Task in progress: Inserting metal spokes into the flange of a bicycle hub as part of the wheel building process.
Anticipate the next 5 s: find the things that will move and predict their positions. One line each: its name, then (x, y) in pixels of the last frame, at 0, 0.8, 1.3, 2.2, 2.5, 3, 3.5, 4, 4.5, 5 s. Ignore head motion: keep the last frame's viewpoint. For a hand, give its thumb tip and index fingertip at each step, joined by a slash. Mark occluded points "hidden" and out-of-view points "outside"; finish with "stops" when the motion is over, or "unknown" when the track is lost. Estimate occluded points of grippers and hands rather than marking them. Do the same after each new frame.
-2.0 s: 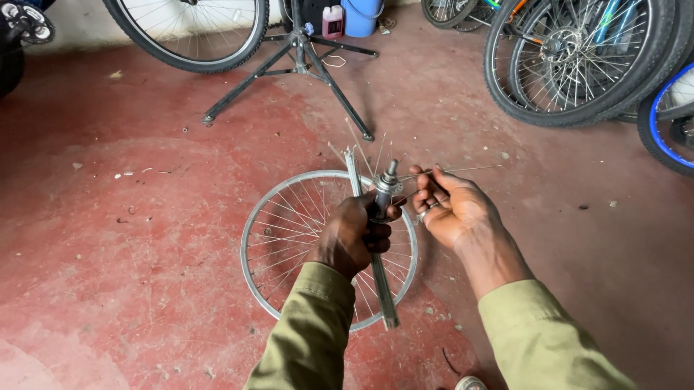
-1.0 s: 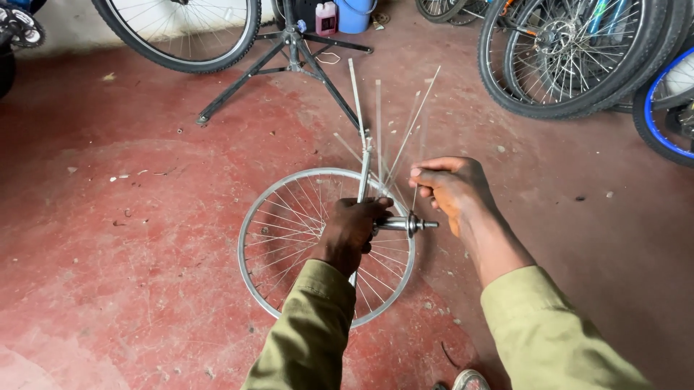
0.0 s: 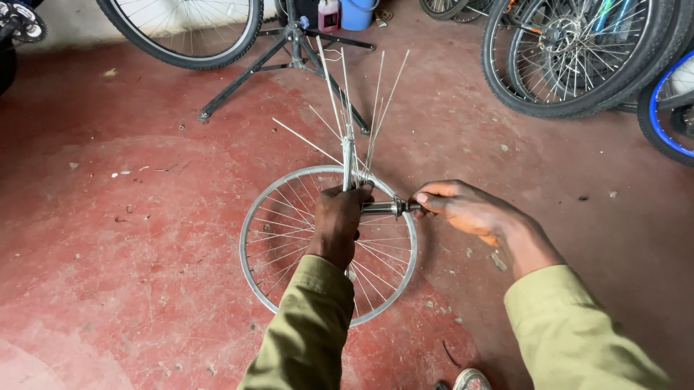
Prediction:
silver bicycle hub: (382, 208) (371, 200) (371, 190) (375, 172) (368, 167) (375, 180) (375, 179) (362, 167) (347, 167) (365, 176)
bundle of metal spokes: (348, 211) (343, 224) (354, 223) (363, 214) (351, 205) (353, 224) (354, 216) (345, 202) (333, 201) (362, 214)
single metal spoke: hidden (451, 179) (413, 110) (378, 96) (361, 88) (385, 124) (388, 126) (364, 197) (355, 212) (374, 246)
left hand: (373, 189)/(372, 197) (360, 184)/(363, 196) (359, 178)/(361, 190) (355, 172)/(372, 175) (346, 172)/(360, 169) (353, 177)/(362, 178) (348, 174)/(363, 170) (345, 180)/(358, 175) (337, 179)/(339, 177) (351, 186)/(359, 186)
right hand: (419, 198)/(413, 215) (379, 190)/(374, 174) (364, 193)/(359, 188) (370, 186)/(372, 177) (360, 181)/(373, 187) (366, 188)/(372, 200) (366, 213)/(374, 222) (368, 251)/(382, 256) (351, 249)/(356, 247) (383, 197)/(370, 182)

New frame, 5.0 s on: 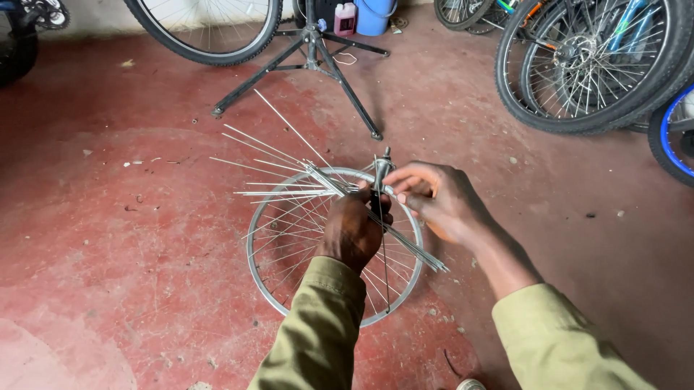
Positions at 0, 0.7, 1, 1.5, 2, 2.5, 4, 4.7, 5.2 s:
silver bicycle hub: (381, 180) (386, 199) (374, 176) (376, 180) (410, 213) (407, 224) (406, 211) (407, 214) (414, 213)
bundle of metal spokes: (375, 218) (381, 229) (368, 219) (367, 225) (369, 234) (370, 221) (369, 214) (368, 213) (376, 211)
single metal spoke: (385, 249) hidden hidden hidden hidden hidden hidden (439, 155) hidden
left hand: (366, 189)/(373, 189) (373, 183)/(388, 187) (354, 183)/(367, 183) (337, 182)/(361, 184) (404, 196)/(395, 207) (401, 208)/(402, 209) (402, 191)/(397, 180) (401, 187)/(397, 183) (405, 181)/(406, 184)
right hand: (400, 201)/(388, 186) (379, 198)/(372, 192) (381, 199)/(379, 186) (390, 208)/(393, 218) (417, 180)/(410, 183) (410, 204)/(409, 206) (419, 185)/(424, 200) (427, 172)/(433, 168) (418, 198)/(416, 193)

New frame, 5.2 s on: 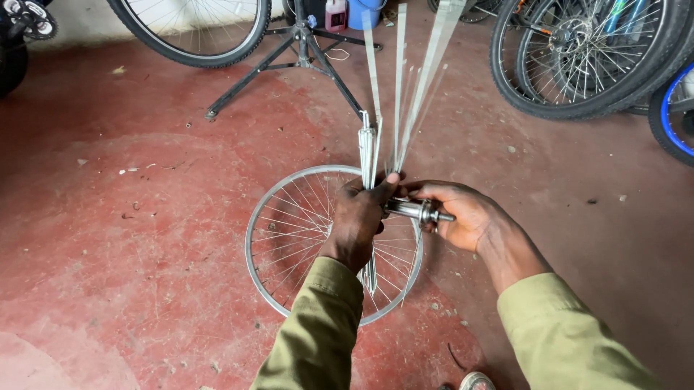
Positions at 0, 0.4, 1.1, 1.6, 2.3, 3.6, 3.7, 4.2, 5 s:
silver bicycle hub: (408, 209) (376, 185) (380, 190) (376, 201) (386, 194) (382, 190) (381, 188) (396, 199) (374, 183)
bundle of metal spokes: (369, 209) (358, 218) (355, 221) (346, 226) (354, 219) (370, 232) (370, 231) (377, 233) (369, 228)
single metal spoke: hidden hidden hidden (419, 159) (431, 130) hidden hidden hidden hidden
left hand: (396, 176)/(398, 179) (357, 174)/(369, 185) (365, 181)/(373, 193) (358, 189)/(361, 201) (366, 185)/(372, 198) (368, 186)/(371, 193) (365, 190)/(374, 193) (386, 187)/(390, 199) (367, 179)/(381, 189)
right hand: (412, 193)/(410, 188) (398, 186)/(386, 171) (426, 150)/(394, 164) (451, 128)/(453, 128) (410, 150)/(399, 149) (428, 162)/(421, 164) (409, 176)/(404, 182) (402, 180)/(396, 176) (387, 180)/(379, 168)

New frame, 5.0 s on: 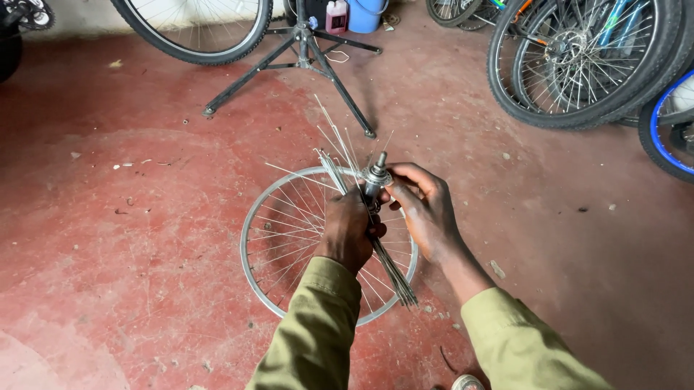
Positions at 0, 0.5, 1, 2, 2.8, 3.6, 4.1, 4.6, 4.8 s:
silver bicycle hub: (374, 185) (375, 191) (384, 197) (401, 216) (425, 188) (408, 194) (398, 213) (405, 200) (394, 200)
bundle of metal spokes: (368, 230) (358, 230) (362, 231) (385, 245) (384, 237) (384, 237) (367, 213) (368, 211) (361, 213)
single metal spoke: hidden (409, 155) (509, 114) hidden hidden hidden hidden hidden hidden
left hand: (367, 181)/(380, 191) (359, 187)/(372, 196) (365, 193)/(371, 194) (388, 205)/(392, 214) (379, 195)/(393, 207) (363, 170)/(385, 193) (378, 165)/(381, 168) (366, 174)/(376, 169) (355, 178)/(366, 171)
right hand: (387, 182)/(380, 171) (415, 146)/(409, 144) (579, 72)/(554, 65) (395, 169)/(409, 170) (433, 169)/(435, 182) (413, 173)/(411, 180) (387, 181)/(385, 196) (419, 174)/(422, 176) (431, 174)/(424, 179)

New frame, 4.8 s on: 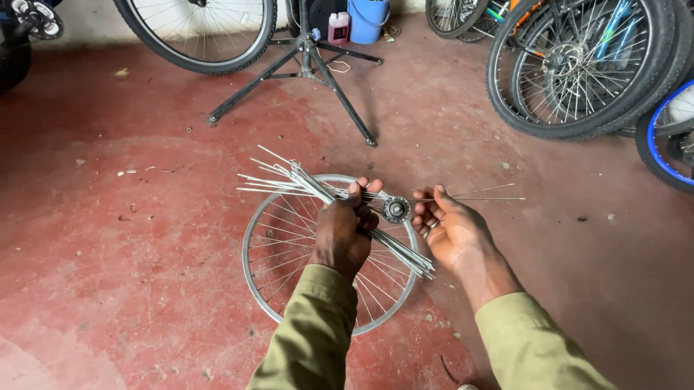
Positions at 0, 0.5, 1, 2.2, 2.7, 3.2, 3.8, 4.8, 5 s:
silver bicycle hub: (396, 209) (406, 218) (397, 210) (352, 191) (344, 207) (364, 221) (386, 236) (390, 235) (398, 239)
bundle of metal spokes: (363, 221) (373, 220) (365, 212) (316, 202) (322, 219) (336, 228) (355, 233) (374, 236) (371, 237)
single metal spoke: hidden hidden hidden hidden hidden (373, 174) (389, 155) hidden hidden
left hand: (357, 187)/(368, 181) (373, 183)/(383, 182) (361, 174)/(373, 175) (314, 177)/(323, 171) (314, 196)/(324, 190) (325, 202)/(336, 196) (350, 206)/(365, 203) (374, 210)/(388, 214) (359, 197)/(382, 196)
right hand: (431, 184)/(424, 188) (408, 192)/(414, 206) (397, 190)/(398, 189) (382, 215)/(382, 212) (371, 197)/(355, 187) (370, 161)/(357, 159) (384, 178)/(378, 184) (373, 189)/(383, 182) (386, 207)/(390, 205)

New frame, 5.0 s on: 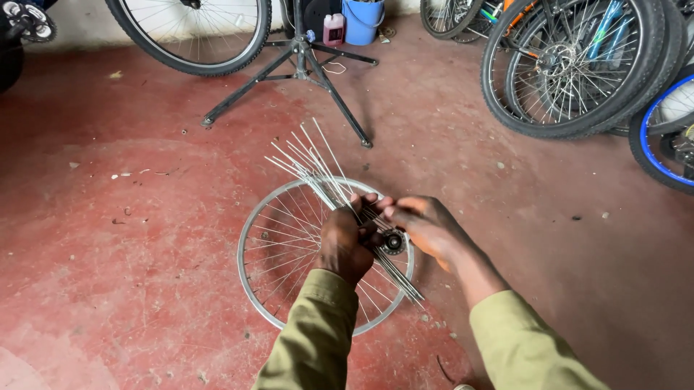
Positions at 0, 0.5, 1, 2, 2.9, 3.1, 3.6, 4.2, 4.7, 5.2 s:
silver bicycle hub: (393, 241) (405, 239) (402, 228) (384, 228) (380, 222) (379, 221) (378, 218) (371, 197) (365, 188) (381, 206)
bundle of metal spokes: (365, 239) (356, 245) (346, 244) (362, 230) (360, 230) (359, 229) (363, 233) (363, 220) (357, 210) (365, 224)
single metal spoke: hidden hidden hidden (448, 187) (386, 129) (416, 134) (388, 128) (320, 129) (313, 149) hidden
left hand: (353, 200)/(376, 198) (317, 190)/(361, 208) (354, 203)/(366, 208) (365, 192)/(377, 199) (358, 189)/(373, 195) (352, 189)/(369, 193) (351, 193)/(364, 195) (339, 192)/(346, 193) (334, 189)/(337, 186) (348, 192)/(352, 183)
right hand: (380, 209)/(385, 207) (392, 212)/(393, 216) (400, 199)/(398, 204) (413, 197)/(410, 208) (380, 190)/(371, 190) (385, 199)/(369, 194) (381, 210)/(368, 190) (399, 205)/(378, 212) (389, 222)/(388, 218) (397, 223)/(397, 220)

